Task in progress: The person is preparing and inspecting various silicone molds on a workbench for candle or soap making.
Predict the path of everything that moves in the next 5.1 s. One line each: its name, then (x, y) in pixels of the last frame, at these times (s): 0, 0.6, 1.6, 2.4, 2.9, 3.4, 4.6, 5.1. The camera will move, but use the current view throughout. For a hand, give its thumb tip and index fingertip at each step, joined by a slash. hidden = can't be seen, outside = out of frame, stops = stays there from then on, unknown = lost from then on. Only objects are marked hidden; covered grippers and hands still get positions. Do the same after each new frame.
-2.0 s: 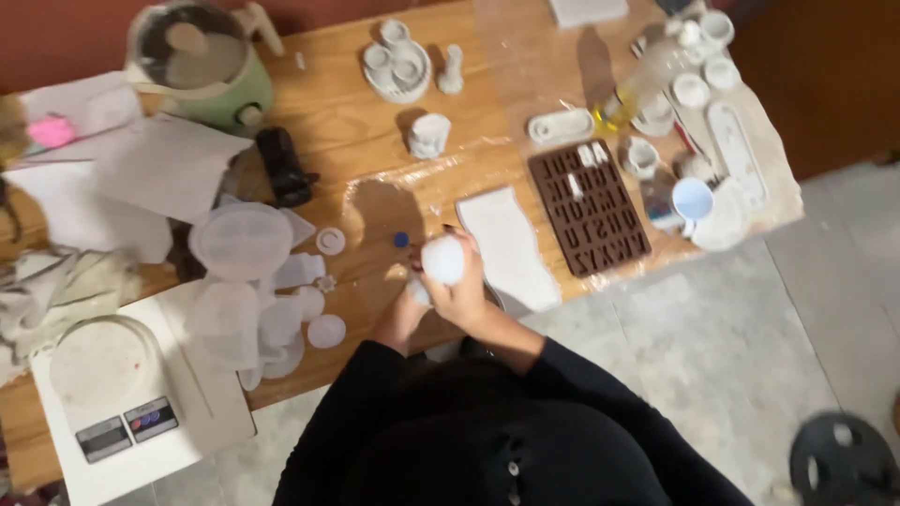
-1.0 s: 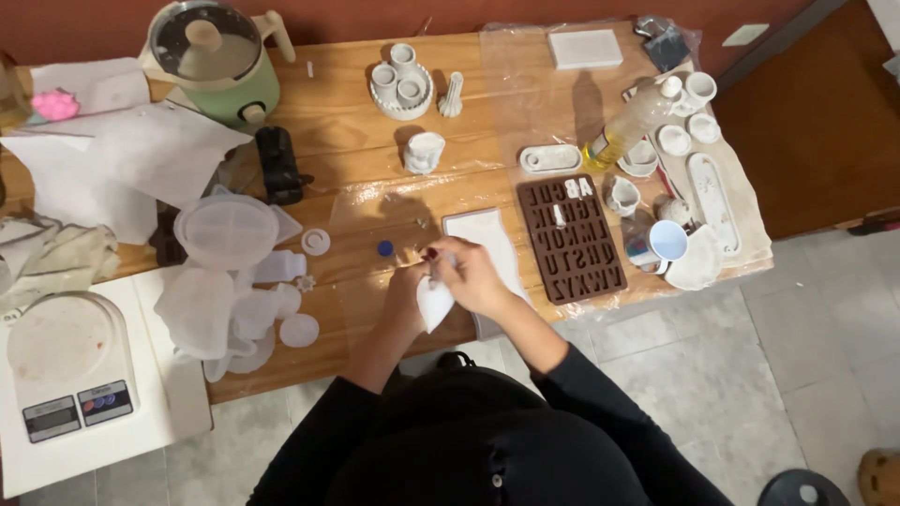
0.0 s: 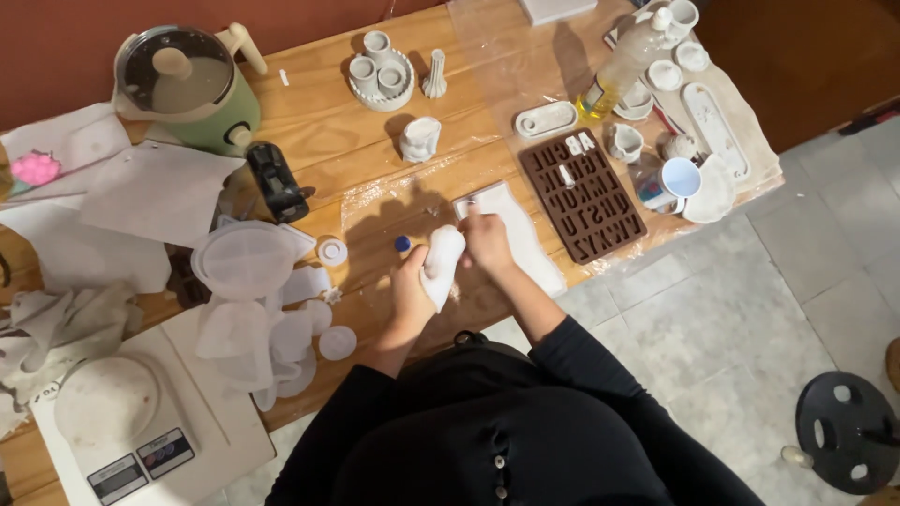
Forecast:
small translucent white silicone mold: (442, 264) (429, 279) (440, 248) (460, 282) (459, 278) (448, 255) (298, 224) (298, 224)
left hand: (446, 264)/(438, 262) (442, 262)/(445, 261) (441, 252)/(433, 250) (449, 280)/(446, 255) (446, 290)/(455, 269) (433, 256)/(425, 225) (376, 355)/(379, 346) (471, 314)/(473, 315)
right hand: (471, 207)/(455, 235) (447, 238)/(433, 229) (454, 282)/(453, 249) (483, 269)/(473, 267) (456, 242)/(447, 249) (444, 271)/(425, 247) (407, 249)/(390, 213) (588, 301)/(584, 291)

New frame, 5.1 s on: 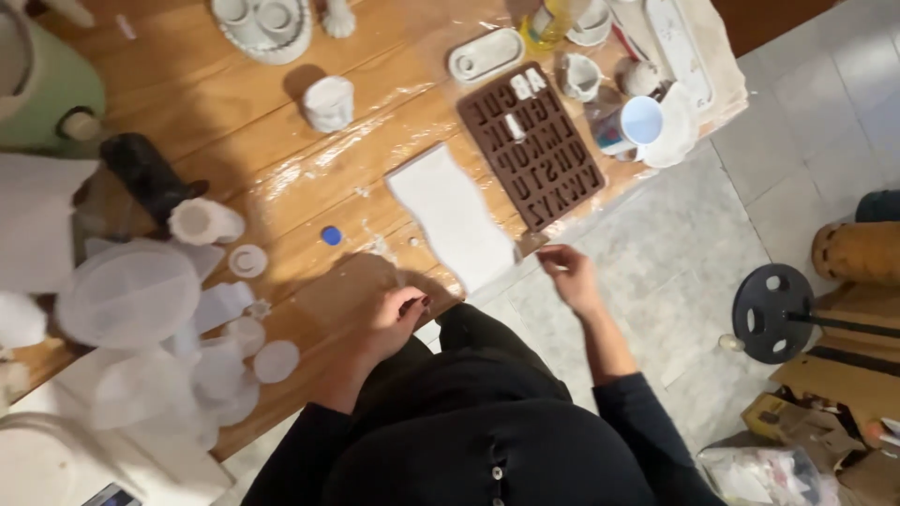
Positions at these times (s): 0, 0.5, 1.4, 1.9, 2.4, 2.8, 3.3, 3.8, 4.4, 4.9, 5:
left hand: (422, 302)/(425, 301) (439, 278)/(436, 274) (437, 252)/(432, 255) (433, 257)/(433, 260) (453, 267)/(452, 273) (446, 271)/(444, 273) (462, 284)/(460, 288) (410, 240)/(410, 240) (401, 197)/(399, 203) (392, 194)/(388, 195) (389, 190)/(385, 192)
right hand: (546, 262)/(542, 251) (522, 240)/(516, 229) (498, 217)/(500, 216) (504, 215)/(503, 212) (516, 233)/(517, 235) (517, 231)/(517, 233) (523, 247)/(522, 251) (511, 201)/(508, 197) (462, 163)/(467, 158) (454, 150)/(456, 148) (450, 150)/(450, 149)

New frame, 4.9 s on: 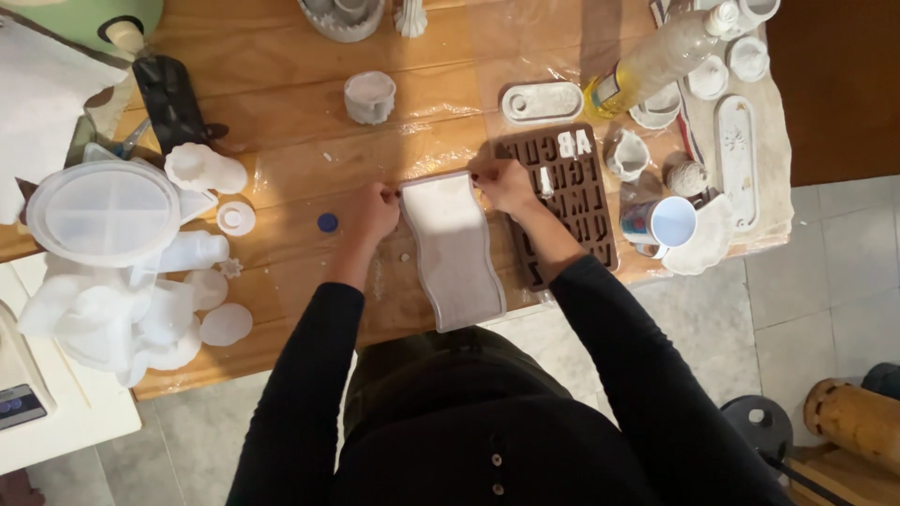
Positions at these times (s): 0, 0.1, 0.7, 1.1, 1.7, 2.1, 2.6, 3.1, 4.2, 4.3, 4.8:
wavy ribbed silicone tray mold: (453, 250) (454, 253) (456, 248) (457, 248) (458, 247) (459, 246) (459, 244) (459, 237) (506, 227) (506, 229) (501, 241)
white wavy plaster tray: (453, 250) (454, 253) (456, 248) (457, 248) (458, 247) (459, 246) (459, 244) (459, 237) (505, 230) (505, 232) (500, 246)
left hand: (396, 199)/(393, 199) (396, 194)/(392, 194) (404, 186)/(402, 181) (406, 187)/(403, 187) (400, 182)/(398, 184) (405, 186)/(411, 180) (411, 179)/(419, 169) (436, 194)/(443, 185) (484, 219)/(492, 205) (484, 223)/(489, 202) (491, 221)/(494, 212)
right hand: (475, 179)/(478, 176) (471, 177)/(472, 175) (480, 173)/(481, 165) (485, 171)/(486, 167) (484, 163)/(484, 164) (483, 167)/(479, 167) (483, 173)/(473, 171) (486, 161)/(482, 166) (566, 223)/(566, 207) (566, 224)/(564, 194) (553, 223)/(548, 214)

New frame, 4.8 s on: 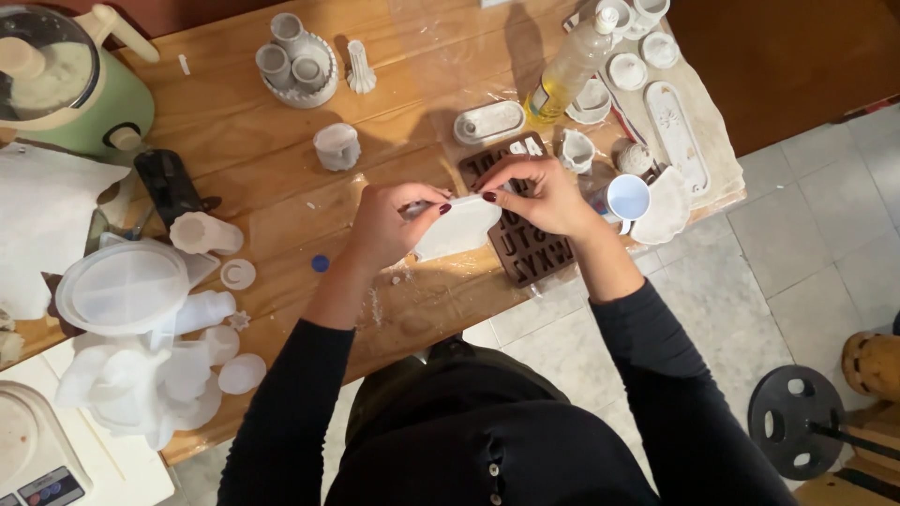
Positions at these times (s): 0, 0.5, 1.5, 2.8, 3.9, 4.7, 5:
wavy ribbed silicone tray mold: (456, 225) (454, 218) (439, 224) (441, 226) (444, 225) (470, 243) (472, 245)
white wavy plaster tray: (456, 229) (454, 228) (439, 235) (441, 237) (444, 237) (474, 260) (476, 263)
left hand: (440, 205)/(442, 199) (435, 194)/(435, 193) (435, 184)/(431, 182) (432, 186)/(433, 183) (451, 204)/(453, 190) (475, 254)/(476, 252) (476, 257)/(475, 258)
right hand: (493, 197)/(486, 191) (479, 181)/(479, 178) (453, 218)/(455, 202) (463, 227)/(448, 197) (477, 217)/(463, 207) (511, 273)/(509, 262) (512, 275)/(509, 264)

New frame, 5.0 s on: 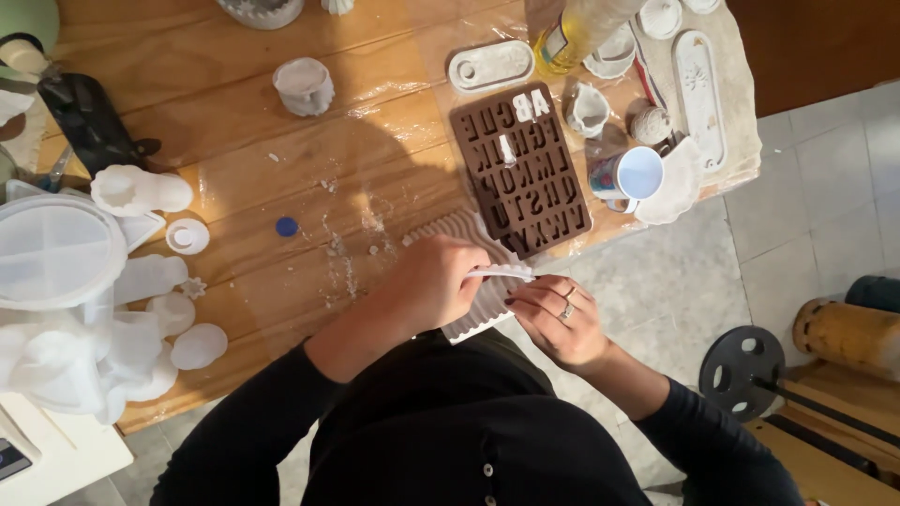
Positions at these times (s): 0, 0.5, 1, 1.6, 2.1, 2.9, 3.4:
wavy ribbed silicone tray mold: (471, 267) (476, 269) (458, 241) (431, 159) (434, 156) (425, 175) (422, 194)
white wavy plaster tray: (474, 288) (475, 290) (457, 259) (433, 157) (436, 153) (429, 174) (422, 185)
left hand: (475, 279)/(473, 281) (462, 235)/(462, 233) (447, 222)/(456, 209) (363, 211)/(388, 184) (360, 188)/(385, 197) (360, 174)/(401, 165) (375, 162)/(418, 163)
right hand: (514, 307)/(513, 301) (517, 312)/(510, 300) (486, 264)/(465, 251) (485, 102)/(481, 83) (464, 147)/(460, 120) (459, 170)/(449, 140) (443, 185)/(432, 150)

